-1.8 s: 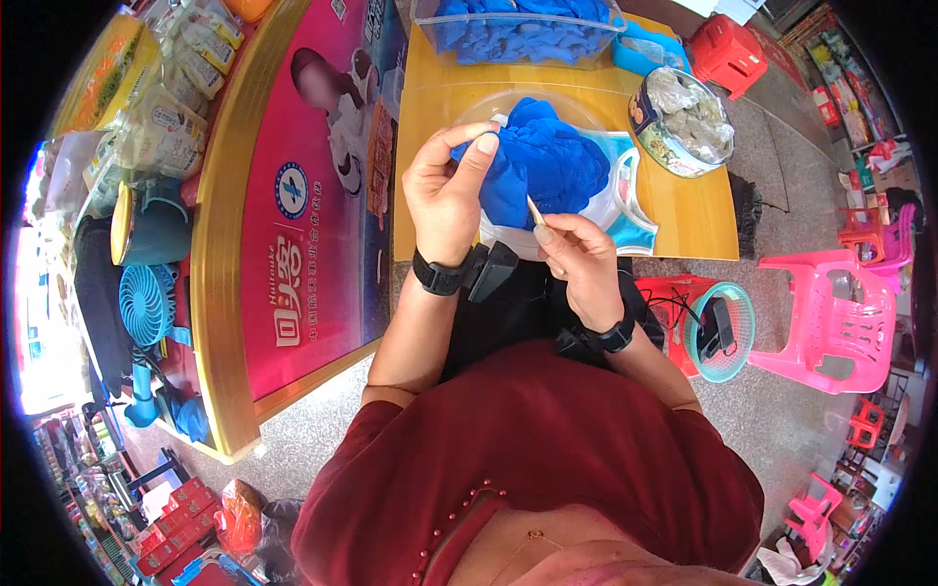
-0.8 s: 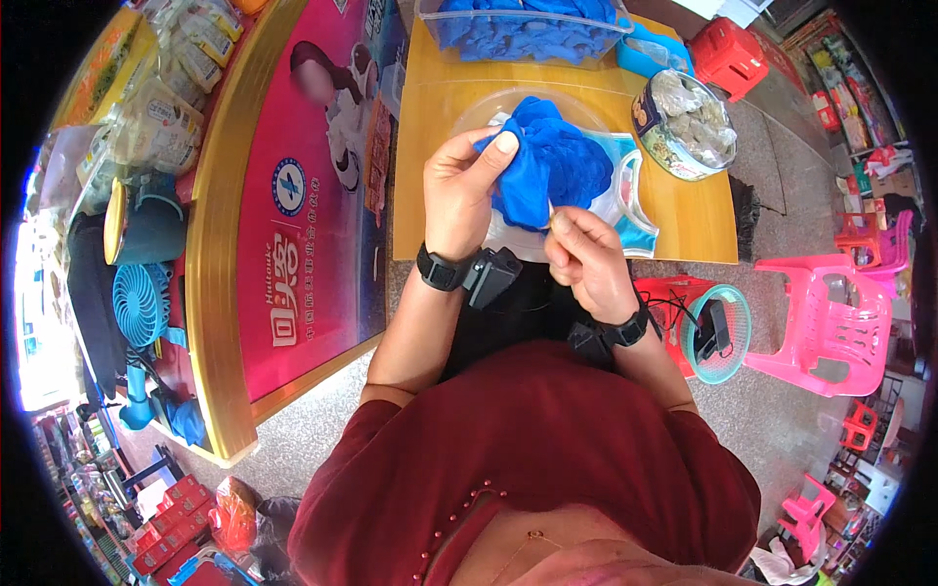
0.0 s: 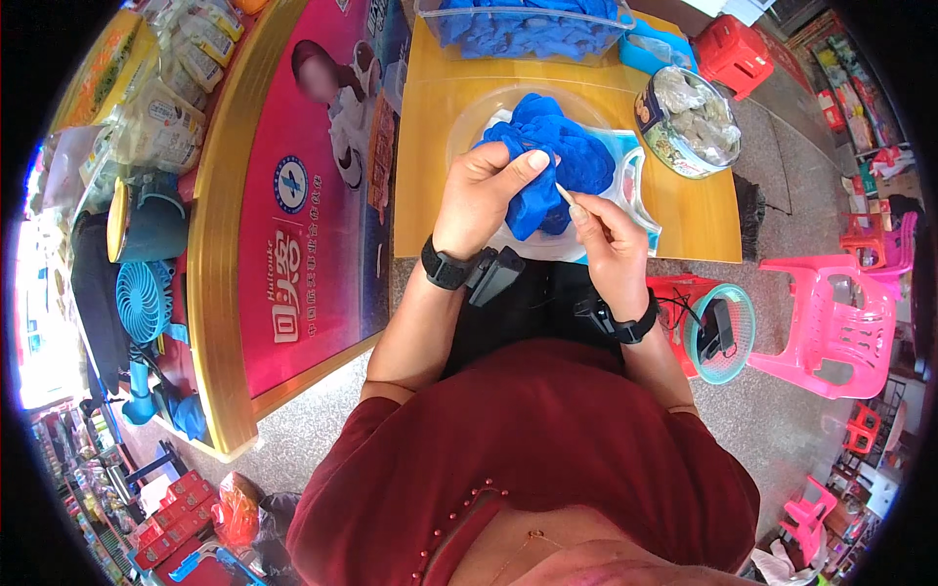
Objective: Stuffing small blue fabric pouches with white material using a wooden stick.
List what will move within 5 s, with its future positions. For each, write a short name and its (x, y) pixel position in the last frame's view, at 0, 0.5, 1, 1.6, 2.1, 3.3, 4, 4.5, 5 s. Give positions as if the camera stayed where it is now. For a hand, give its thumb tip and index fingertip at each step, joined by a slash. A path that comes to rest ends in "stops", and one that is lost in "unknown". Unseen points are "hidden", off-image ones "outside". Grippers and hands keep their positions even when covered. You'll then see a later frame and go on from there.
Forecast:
blue fabric pouch: (531, 190) (520, 174) (519, 176) (528, 187) (524, 167) (543, 176) (557, 185) (549, 177) (532, 167)
wooden stick: (570, 201) (559, 203) (561, 205) (559, 226) (569, 174) (674, 195) stops
left hand: (540, 156)/(549, 160) (508, 131)/(512, 115) (513, 138)/(519, 133) (524, 156)/(523, 133) (502, 133)/(505, 126) (538, 148)/(543, 150) (547, 160)/(553, 162) (543, 162)/(544, 153) (512, 149)/(516, 146)
right hand: (575, 212)/(573, 199) (569, 210)/(546, 221) (563, 219)/(563, 203) (571, 223)/(551, 230) (599, 205)/(588, 207) (567, 171)/(563, 184) (573, 169)/(565, 168) (562, 173)/(563, 174) (737, 133)/(734, 127)

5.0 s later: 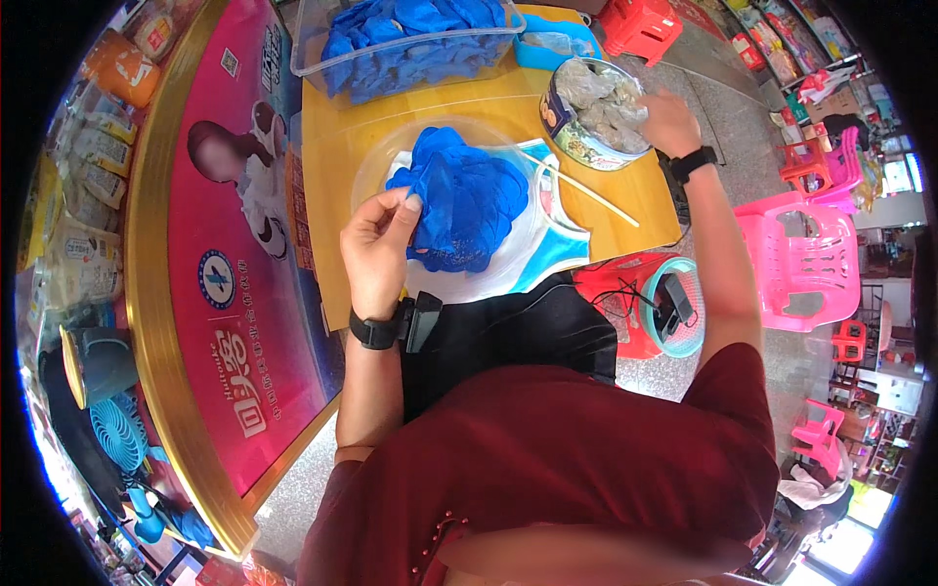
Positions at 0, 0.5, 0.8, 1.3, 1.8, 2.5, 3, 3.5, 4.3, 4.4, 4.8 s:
blue fabric pouch: (437, 212) (428, 211) (425, 214) (435, 204) (431, 205) (433, 200) (436, 202) (418, 191) (423, 175) stops
small clear plastic bag of filling: hidden (614, 119) (594, 116) (566, 139) (480, 199) (501, 186) (498, 204) (448, 215) (459, 203) (453, 212) (459, 224)
right hand: (649, 108)/(645, 102) (631, 118)/(630, 113) (596, 111)/(609, 112) (585, 112)/(562, 103) (462, 204)/(449, 192) (501, 169)/(498, 153) (499, 204)/(499, 182) (441, 205)/(439, 193) (448, 190)/(454, 174) (445, 195)/(445, 182) (451, 185)/(445, 182)

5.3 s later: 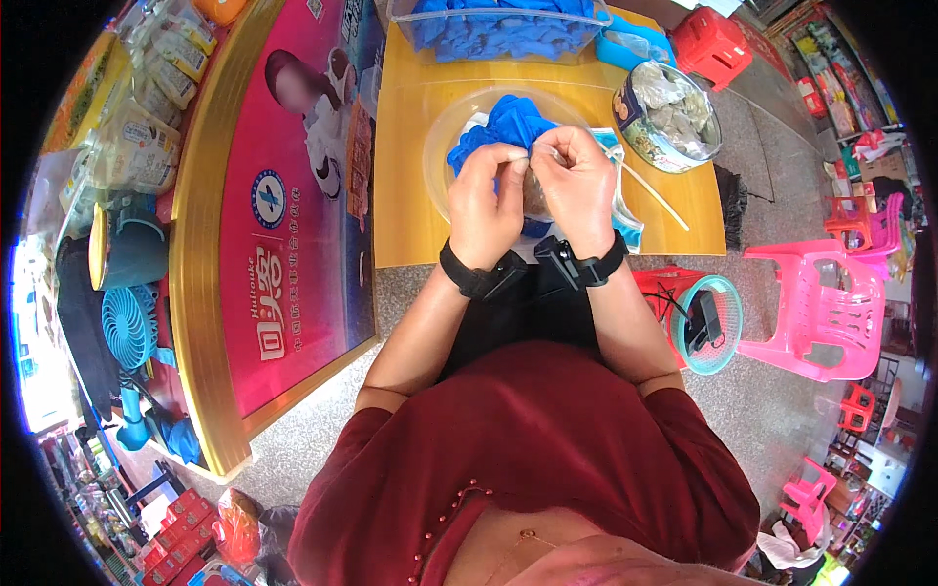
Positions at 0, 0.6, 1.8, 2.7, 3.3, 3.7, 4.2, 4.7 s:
small clear plastic bag of filling: (535, 188) (535, 195) (536, 186) (550, 178) (535, 196) (555, 179) (558, 178) (533, 183)
left hand: (519, 162)/(517, 157) (515, 159)/(514, 153) (515, 155)/(516, 155) (514, 154)/(517, 142) (521, 162)/(523, 154) (519, 161)/(506, 140) (528, 169)/(528, 155) (516, 161)/(510, 143)
right hand: (538, 146)/(543, 146) (532, 156)/(535, 152) (550, 170)/(545, 139) (535, 174)/(531, 160) (519, 181)/(518, 166) (540, 159)/(542, 157) (554, 151)/(559, 146) (533, 173)/(531, 160)

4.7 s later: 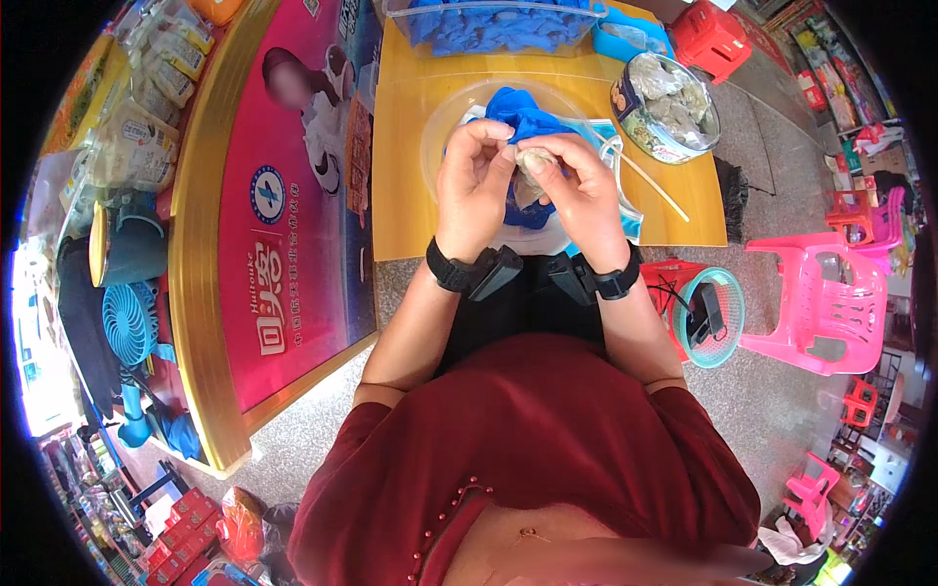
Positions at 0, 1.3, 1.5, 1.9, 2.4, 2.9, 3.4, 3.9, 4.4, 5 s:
blue fabric pouch: (528, 135) (547, 143) (510, 147) (509, 144) (512, 154) (531, 116) (527, 111) (523, 127) (523, 131) (541, 136)
small clear plastic bag of filling: (531, 173) (541, 180) (531, 192) (517, 198) (532, 169) (538, 160) (553, 128) (555, 135) (545, 123) (533, 119)
left hand: (513, 151)/(507, 133) (534, 165)/(531, 152) (519, 146)/(500, 110) (490, 133)/(523, 139) (496, 132)/(525, 143) (521, 117)/(516, 108) (517, 102)/(532, 114) (522, 100)/(546, 124) (534, 123)/(531, 113) (508, 116)/(520, 111)
right hand: (530, 163)/(527, 150) (547, 149)/(556, 142) (540, 159)/(549, 153) (531, 165)/(528, 152) (537, 145)/(532, 147) (534, 142)/(526, 144) (566, 117)/(559, 105) (562, 124)/(552, 111) (555, 114)/(542, 113) (563, 120)/(564, 104)

